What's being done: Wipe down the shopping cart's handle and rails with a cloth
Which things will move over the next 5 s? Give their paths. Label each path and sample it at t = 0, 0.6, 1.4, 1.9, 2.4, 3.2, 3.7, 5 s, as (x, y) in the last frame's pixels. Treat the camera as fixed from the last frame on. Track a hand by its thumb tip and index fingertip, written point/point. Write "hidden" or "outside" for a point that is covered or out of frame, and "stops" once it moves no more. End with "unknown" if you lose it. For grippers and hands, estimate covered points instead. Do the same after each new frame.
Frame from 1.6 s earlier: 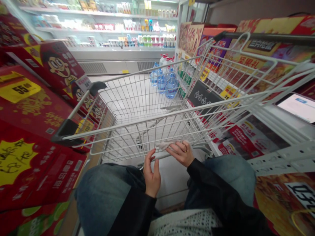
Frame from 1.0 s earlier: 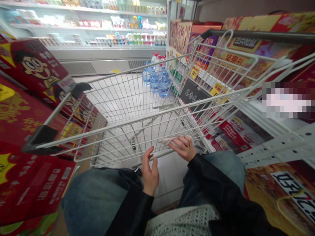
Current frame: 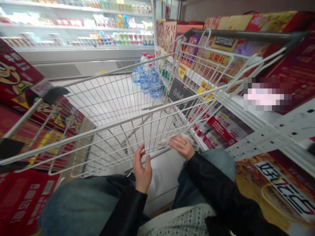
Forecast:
grey wire shopping cart: (130, 113) (129, 112) (124, 112) (121, 114) (118, 112) (114, 110) (111, 109) (108, 109)
off-white cloth: (168, 142) (169, 142) (179, 126) (169, 129) (201, 72) (205, 73) (211, 73) (189, 85)
left hand: (148, 155)/(143, 146) (148, 154)/(141, 144) (127, 152)/(119, 143) (120, 152)/(113, 145) (112, 151)/(104, 144) (152, 136)/(152, 129) (149, 137)/(149, 137) (137, 139)/(133, 144)
right hand: (177, 145)/(170, 143) (178, 145)/(170, 145) (183, 133)/(174, 131) (176, 135)/(166, 133) (202, 96)/(198, 80) (210, 88)/(213, 72) (216, 89)/(221, 73) (195, 105)/(187, 95)

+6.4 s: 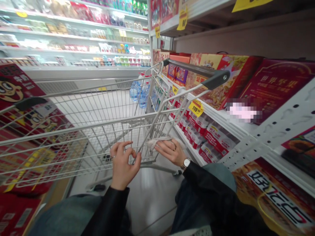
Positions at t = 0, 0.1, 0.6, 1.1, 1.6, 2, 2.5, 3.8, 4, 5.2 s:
off-white cloth: (157, 142) (165, 131) (154, 148) (159, 132) (158, 138) (155, 155) (148, 161) (152, 155) (152, 147) (175, 121)
left hand: (138, 152)/(135, 158) (138, 153)/(134, 159) (138, 152)/(135, 158) (138, 153)/(136, 158) (135, 157)/(137, 157) (134, 159)/(137, 157) (132, 160)/(136, 157) (136, 159)/(138, 158) (138, 158)/(139, 158) (140, 158)/(142, 157)
right hand: (163, 149)/(156, 148) (169, 139)/(161, 136) (158, 157)/(152, 153) (164, 142)/(156, 139) (162, 145)/(153, 142) (154, 161)/(148, 161) (148, 165)/(143, 162) (150, 163)/(143, 162) (155, 156)/(149, 152) (179, 129)/(176, 124)

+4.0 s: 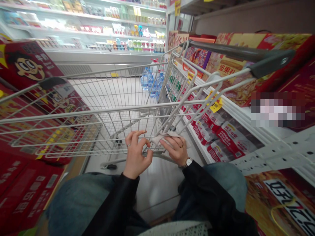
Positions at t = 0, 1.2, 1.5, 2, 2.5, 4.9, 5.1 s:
off-white cloth: (162, 138) (195, 114) (240, 92) (179, 135) (168, 150) (242, 66) (234, 73)
left hand: (148, 148)/(149, 148) (151, 149)/(153, 148) (152, 148)/(154, 148) (153, 148)/(154, 148) (152, 149)/(154, 149) (143, 146)/(142, 147) (143, 146)/(141, 147)
right hand: (165, 148)/(159, 143) (198, 124)/(197, 118) (235, 106)/(250, 95) (180, 147)/(175, 142) (173, 153)/(166, 149) (230, 92)/(240, 68) (229, 96)/(235, 71)

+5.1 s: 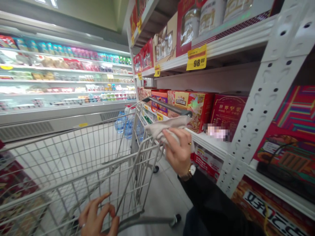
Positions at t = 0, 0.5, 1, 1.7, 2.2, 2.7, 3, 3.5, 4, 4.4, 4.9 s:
grey wire shopping cart: (96, 169) (96, 170) (99, 168) (99, 168) (101, 169) stops
off-white cloth: (166, 128) (162, 131) (159, 133) (152, 144) (149, 150) (158, 136) (151, 147) (140, 172) (140, 170) (139, 168) (132, 195)
left hand: (114, 212)/(113, 214) (115, 212)/(114, 214) (117, 210)/(115, 212) (118, 209)/(116, 211) (119, 209)/(117, 211) (124, 211)/(122, 205) (131, 204)/(130, 190) (127, 205)/(114, 195) (131, 207)/(113, 188) (128, 206)/(113, 191) (125, 206)/(114, 191)
right hand: (171, 140)/(163, 130) (167, 142)/(157, 132) (161, 145)/(151, 136) (156, 153)/(145, 149) (146, 164)/(138, 161) (156, 152)/(147, 145) (150, 159)/(142, 153) (134, 192)/(130, 185) (136, 187)/(130, 180) (140, 182)/(132, 177) (127, 209)/(124, 203)

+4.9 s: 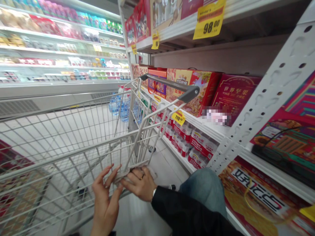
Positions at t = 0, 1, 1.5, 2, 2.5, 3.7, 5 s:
grey wire shopping cart: (94, 148) (95, 147) (89, 152) (89, 152) (91, 150) (93, 147) (87, 153)
off-white cloth: (129, 173) (137, 151) (137, 152) (143, 145) (148, 139) (183, 98) (160, 135)
left hand: (123, 183)/(109, 170) (124, 182)/(112, 173) (124, 182)/(114, 173) (125, 183)/(115, 172) (125, 181)/(115, 175) (124, 181)/(116, 178) (126, 181)/(120, 179)
right hand: (125, 185)/(121, 180) (141, 162)/(132, 158) (142, 160)/(133, 156) (151, 154)/(140, 150) (155, 146)/(144, 142) (189, 106)/(190, 91) (162, 149)/(153, 142)

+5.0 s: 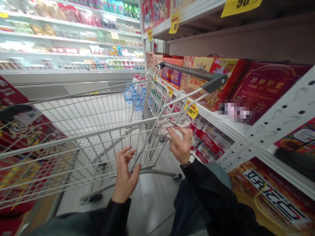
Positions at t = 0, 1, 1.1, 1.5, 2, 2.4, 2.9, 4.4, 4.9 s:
grey wire shopping cart: (107, 132) (108, 131) (109, 130) (105, 133) (106, 134) (109, 134) (114, 134) (89, 116) (42, 106)
off-white cloth: (173, 125) (153, 165) (156, 160) (153, 164) (165, 161) (164, 165) (151, 177) (105, 68) outside
left hand: (139, 162)/(134, 159) (139, 164)/(135, 161) (140, 164)/(136, 161) (143, 164)/(135, 157) (145, 169)/(132, 152) (148, 171)/(136, 153) (135, 172)/(118, 155) outside unknown
right hand: (173, 139)/(166, 131) (157, 168)/(150, 166) (159, 165)/(151, 162) (164, 167)/(157, 163) (163, 147)/(161, 143) (165, 150)/(162, 146) (150, 160)/(148, 158) (114, 77)/(98, 67) (45, 96)/outside

